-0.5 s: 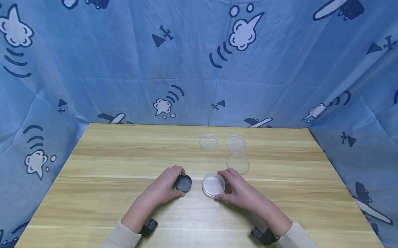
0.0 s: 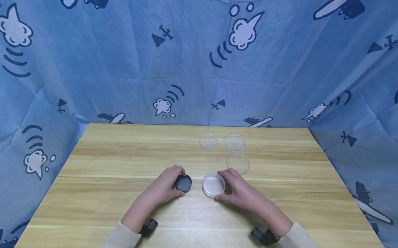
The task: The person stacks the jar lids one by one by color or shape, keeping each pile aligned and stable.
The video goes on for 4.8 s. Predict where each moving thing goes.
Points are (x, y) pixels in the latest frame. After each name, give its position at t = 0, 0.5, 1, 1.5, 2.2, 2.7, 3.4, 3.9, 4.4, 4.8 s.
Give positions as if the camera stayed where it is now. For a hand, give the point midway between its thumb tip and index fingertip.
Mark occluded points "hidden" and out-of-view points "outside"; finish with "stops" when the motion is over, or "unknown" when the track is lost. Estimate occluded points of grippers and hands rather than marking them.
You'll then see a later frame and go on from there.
right hand: (224, 186) (224, 185) (223, 185) (224, 186) (223, 185) (224, 184) (227, 173) (229, 151) (221, 142) (219, 142)

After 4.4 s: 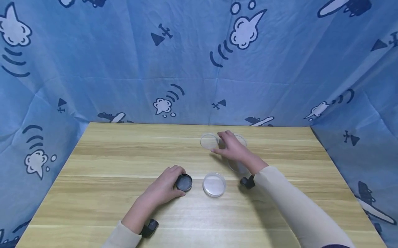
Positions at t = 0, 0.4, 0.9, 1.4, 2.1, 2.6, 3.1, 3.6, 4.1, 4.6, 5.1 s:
clear round jar lid: (210, 141) (209, 141) (209, 142) (209, 142) (210, 143) (212, 147) (217, 155) (220, 160) (221, 165) (220, 173) (217, 180)
right hand: (222, 142) (219, 141) (218, 141) (218, 142) (218, 143) (220, 148) (226, 155) (229, 160) (230, 166) (230, 175) (227, 181)

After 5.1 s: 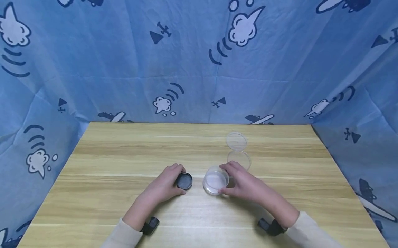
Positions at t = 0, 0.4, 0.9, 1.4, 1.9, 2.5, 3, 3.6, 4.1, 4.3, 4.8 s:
right hand: (227, 180) (224, 181) (224, 182) (224, 182) (224, 181) (233, 166) (244, 159) (246, 160) (245, 159) (245, 160) (246, 162)

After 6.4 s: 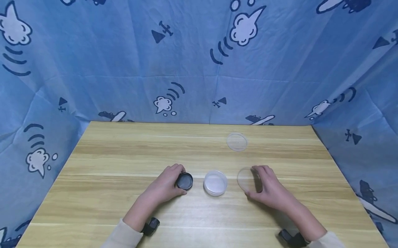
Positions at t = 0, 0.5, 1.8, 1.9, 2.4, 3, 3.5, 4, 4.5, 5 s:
right hand: (256, 180) (256, 182) (255, 180) (255, 178) (257, 163) (253, 150) (250, 143) (246, 142) stops

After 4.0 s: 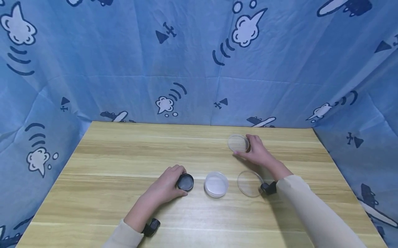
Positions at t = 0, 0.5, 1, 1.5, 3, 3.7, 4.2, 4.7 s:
large frosted clear lid: (239, 144) (238, 145) (238, 145) (239, 146) (247, 167) (251, 177) (252, 181) (252, 182)
right hand: (247, 143) (245, 142) (245, 143) (247, 145) (255, 165) (258, 175) (258, 180) (258, 181)

